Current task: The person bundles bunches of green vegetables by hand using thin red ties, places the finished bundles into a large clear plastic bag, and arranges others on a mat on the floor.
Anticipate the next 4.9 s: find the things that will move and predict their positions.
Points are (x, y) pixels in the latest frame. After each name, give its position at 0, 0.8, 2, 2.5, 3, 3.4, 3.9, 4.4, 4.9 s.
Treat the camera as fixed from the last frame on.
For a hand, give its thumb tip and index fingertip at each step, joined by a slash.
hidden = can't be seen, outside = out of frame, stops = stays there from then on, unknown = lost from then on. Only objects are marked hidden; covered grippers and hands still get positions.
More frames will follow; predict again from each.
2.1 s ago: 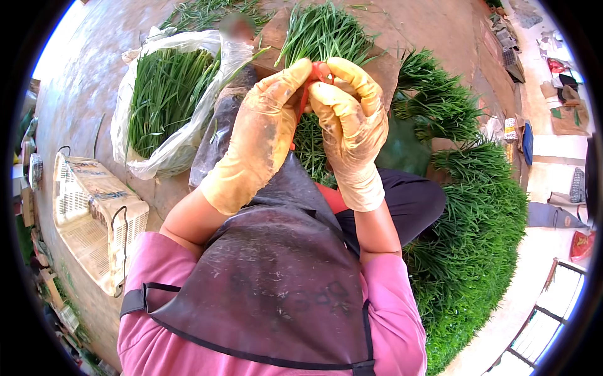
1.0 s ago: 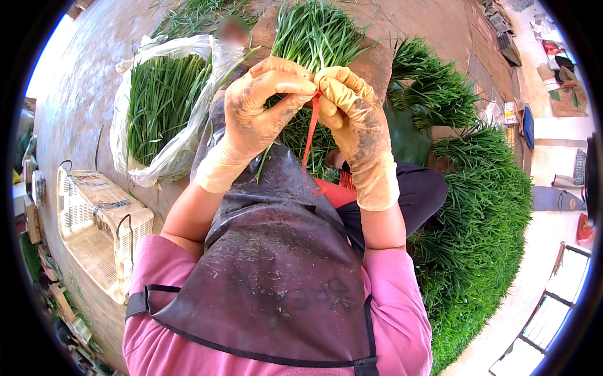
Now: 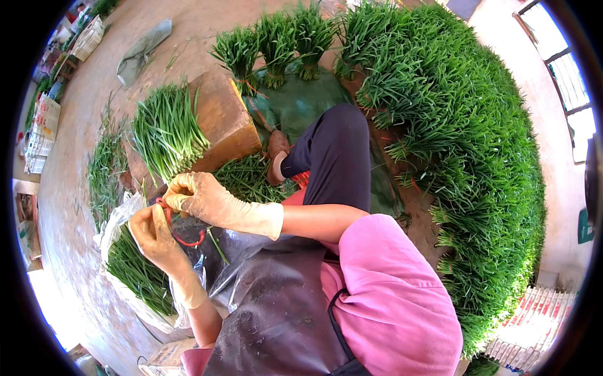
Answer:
thin red tie: (175, 235) (183, 228) (133, 242) (116, 250) (122, 252) (126, 249) (123, 256) (130, 254) (124, 240)
left hand: (157, 208)/(156, 211) (159, 193)/(159, 189) (177, 208)/(181, 202) (166, 202)/(161, 192) (174, 207)/(163, 198) (169, 209)/(168, 206) (157, 219)/(155, 215) (167, 217)/(162, 217) (147, 186)/(150, 180)
right hand: (169, 203)/(171, 206) (163, 187)/(166, 193) (185, 202)/(179, 189) (176, 198)/(172, 193) (176, 190)/(170, 190) (179, 199)/(170, 189) (187, 202)/(180, 193) (190, 191)/(183, 193) (165, 189)/(161, 165)

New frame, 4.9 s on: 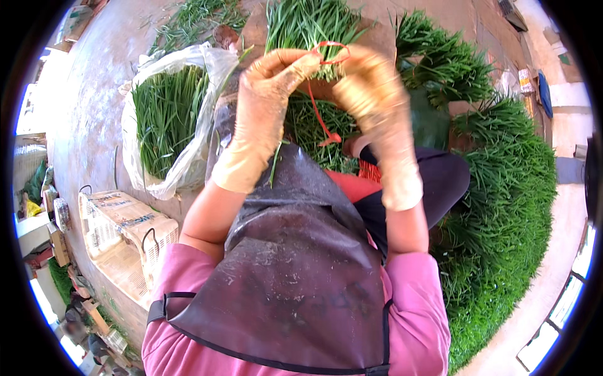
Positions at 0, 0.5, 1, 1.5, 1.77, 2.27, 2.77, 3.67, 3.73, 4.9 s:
thin red tie: (312, 92) (321, 71) (316, 57) (379, 24) (356, 26) (307, 21) (333, 12) (339, 29) (339, 29) (298, 33)
bunch of green chives: (311, 26) (311, 26) (311, 26) (311, 26) (315, 32) (287, 27) (287, 30) (240, 18) (239, 6) (336, 37)
left hand: (313, 60)/(313, 57) (317, 63)/(309, 53) (299, 46)/(295, 41) (275, 29)/(266, 33) (300, 25)/(269, 39) (297, 47)/(256, 44) (303, 45)/(257, 40) (240, 26)/(250, 30) (243, 15)/(250, 19) (294, 33)/(300, 26)
right hand: (334, 84)/(345, 60) (325, 102)/(314, 106) (338, 106)/(330, 108) (386, 42)/(376, 45) (350, 42)/(345, 47) (303, 38)/(304, 41) (346, 26)/(345, 22) (241, 41)/(250, 27) (245, 32)/(256, 15) (385, 40)/(388, 43)

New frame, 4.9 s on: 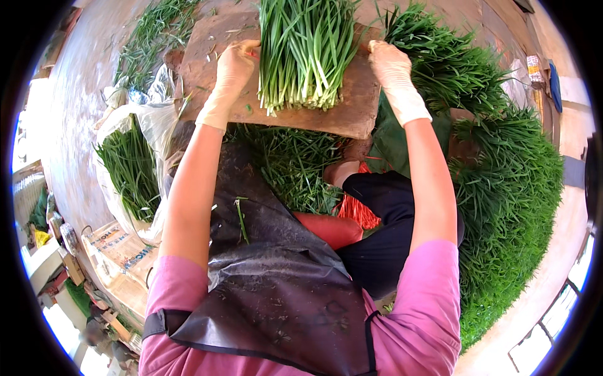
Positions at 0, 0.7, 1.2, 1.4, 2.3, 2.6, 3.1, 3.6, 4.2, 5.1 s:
thin red tie: (253, 53) (256, 63) (361, 47) (313, 38) (265, 85) (264, 87) (262, 89) (263, 85) (253, 92) (288, 82)
bunch of green chives: (305, 49) (305, 49) (305, 49) (300, 32) (289, 74) (287, 76) (287, 81) (292, 70) (290, 49) (295, 56)
left hand: (247, 54)/(255, 42) (243, 63)/(244, 60) (251, 78)/(248, 75) (287, 63)/(285, 60) (254, 94)/(254, 87) (256, 94)/(255, 84) (246, 87)/(246, 83) (258, 108)/(249, 110) (251, 114)/(244, 121) (293, 49)/(287, 52)
right hand: (371, 46)/(376, 48) (366, 61)/(365, 60) (354, 57)/(354, 52) (307, 51)/(307, 49) (263, 95)/(270, 97) (261, 98)/(268, 97) (256, 93)/(259, 86) (267, 79)/(267, 79) (258, 95)/(259, 89) (300, 62)/(303, 68)

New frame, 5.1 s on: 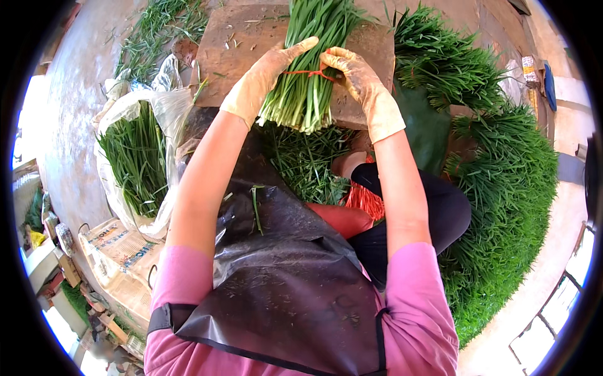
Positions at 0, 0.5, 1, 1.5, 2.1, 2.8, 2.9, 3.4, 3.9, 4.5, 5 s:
thin red tie: (307, 72) (301, 75) (285, 60) (286, 66) (286, 72) (297, 58) (290, 46) (287, 34) (283, 24) (293, 91) (189, 207)
bunch of green chives: (311, 49) (292, 12) (299, 42) (319, 52) (335, 67) (331, 56) (335, 57) (342, 56) (346, 48) (343, 59) (296, 106)
left hand: (319, 39)/(307, 43) (284, 55)/(280, 38) (302, 17)/(289, 12) (305, 113)/(275, 63) (268, 97)/(260, 43) (231, 59)/(229, 49) (235, 56)/(232, 46) (281, 38)/(279, 37) (286, 73)/(278, 53) (297, 90)/(281, 54) (238, 201)/(224, 134)
right hand: (321, 53)/(323, 59) (320, 66)/(316, 60) (304, 50)/(302, 47) (289, 82)/(291, 78) (270, 30)/(275, 27) (279, 16)/(274, 21) (275, 20)/(274, 24) (284, 15)/(280, 20) (278, 30)/(272, 39) (265, 123)/(271, 122) (428, 162)/(441, 136)

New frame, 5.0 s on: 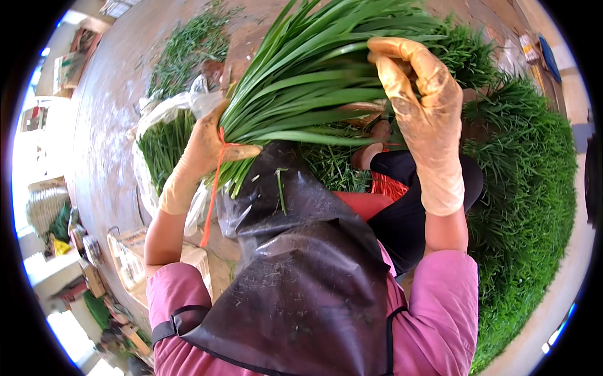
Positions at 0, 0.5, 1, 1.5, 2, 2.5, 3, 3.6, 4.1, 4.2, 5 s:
thin red tie: (220, 160) (205, 237) (194, 224) (186, 234) (200, 241) (218, 261) (223, 263) (225, 262) (216, 208) (236, 193) (269, 194)
bunch of green chives: (301, 80) (259, 150) (210, 146) (197, 173) (219, 192) (238, 210) (250, 214) (244, 206) (176, 113) (198, 81) (229, 84)
left hand: (260, 151)/(250, 106) (225, 217)/(201, 173) (162, 197)/(145, 183) (154, 208)/(133, 201) (174, 213)/(168, 201) (194, 232)/(182, 221) (204, 231)/(184, 220) (210, 232)/(192, 218) (205, 177)/(150, 168) (228, 164)/(162, 152) (258, 152)/(258, 123)
right hand: (379, 67)/(380, 47) (283, 177)/(283, 166) (268, 201)/(268, 188) (218, 179)/(215, 165) (224, 191)/(229, 176) (256, 181)/(255, 169) (254, 205)/(253, 186) (253, 200)/(252, 200) (241, 220)/(245, 174) (197, 170)/(201, 122) (393, 72)/(416, 26)

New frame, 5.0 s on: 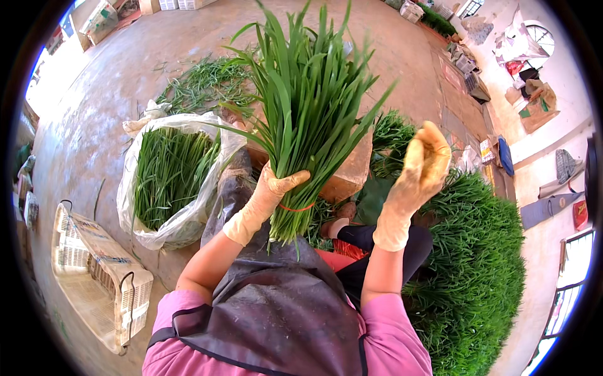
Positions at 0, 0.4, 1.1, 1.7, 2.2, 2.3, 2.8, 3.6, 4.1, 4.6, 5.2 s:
thin red tie: (296, 209) (299, 219) (299, 224) (298, 214) (292, 137) (290, 134) (280, 126) (282, 127) (250, 111) (215, 117) (206, 134)
bunch of green chives: (303, 122) (312, 129) (312, 148) (308, 141) (340, 102) (342, 99) (337, 120) (342, 131) (325, 149) (277, 154) (270, 172)
left hand: (306, 173)/(305, 157) (304, 177)/(307, 164) (302, 178)/(309, 169) (306, 167)/(302, 155) (321, 168)/(304, 144) (320, 169)/(303, 142) (310, 158)/(293, 133) (311, 167)/(296, 138) (284, 167)/(286, 135) (240, 162)/(252, 136) (227, 174)/(233, 152)
right hand: (410, 140)/(422, 125) (354, 120)/(349, 98) (340, 117)/(343, 100) (328, 169)/(337, 156) (317, 136)/(323, 114) (322, 131)/(323, 129) (368, 160)/(384, 136) (357, 146)/(366, 129) (352, 184)/(357, 179) (324, 225)/(327, 222) (312, 190)/(312, 180)

